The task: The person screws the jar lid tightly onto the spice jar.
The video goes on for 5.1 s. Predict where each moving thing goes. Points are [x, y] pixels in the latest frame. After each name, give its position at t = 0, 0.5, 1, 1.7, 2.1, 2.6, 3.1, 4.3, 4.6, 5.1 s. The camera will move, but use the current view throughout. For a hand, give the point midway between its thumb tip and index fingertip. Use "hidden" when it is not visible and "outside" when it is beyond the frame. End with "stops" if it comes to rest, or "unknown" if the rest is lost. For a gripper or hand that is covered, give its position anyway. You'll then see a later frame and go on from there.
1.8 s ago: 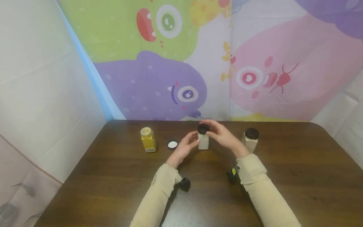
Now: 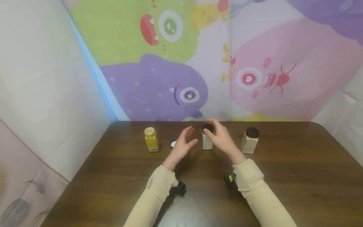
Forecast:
yellow spice jar: [152, 141] [152, 141] [152, 141] [152, 141] [152, 141] [154, 142] [156, 143] [161, 142] [162, 142] [165, 141]
black lid of yellow spice jar: [173, 144] [173, 144] [173, 144] [173, 144] [173, 144] [175, 144] [175, 144] [175, 141] [175, 137] [175, 130]
left hand: [192, 131] [179, 125] [157, 121] [148, 131] [151, 136] [152, 138] [153, 140] [157, 139] [159, 138] [161, 138]
right hand: [201, 124] [190, 129] [178, 136] [178, 140] [176, 141] [173, 142] [173, 141] [175, 140] [173, 137] [171, 130]

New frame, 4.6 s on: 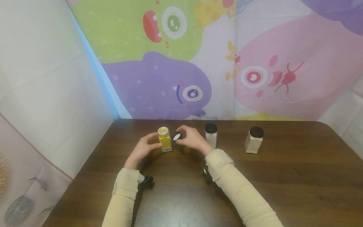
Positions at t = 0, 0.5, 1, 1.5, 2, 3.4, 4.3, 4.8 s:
black lid of yellow spice jar: [178, 136] [177, 129] [174, 127] [171, 128] [168, 130] stops
right hand: [175, 136] [174, 129] [173, 127] [170, 127] [167, 130] [169, 131] stops

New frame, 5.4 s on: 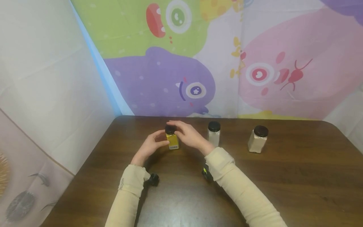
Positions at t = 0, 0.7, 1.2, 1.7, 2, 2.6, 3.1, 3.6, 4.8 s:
right hand: [170, 127] [173, 127] [171, 127] [172, 128] [172, 128] [171, 128] [175, 129] [174, 128] [177, 130]

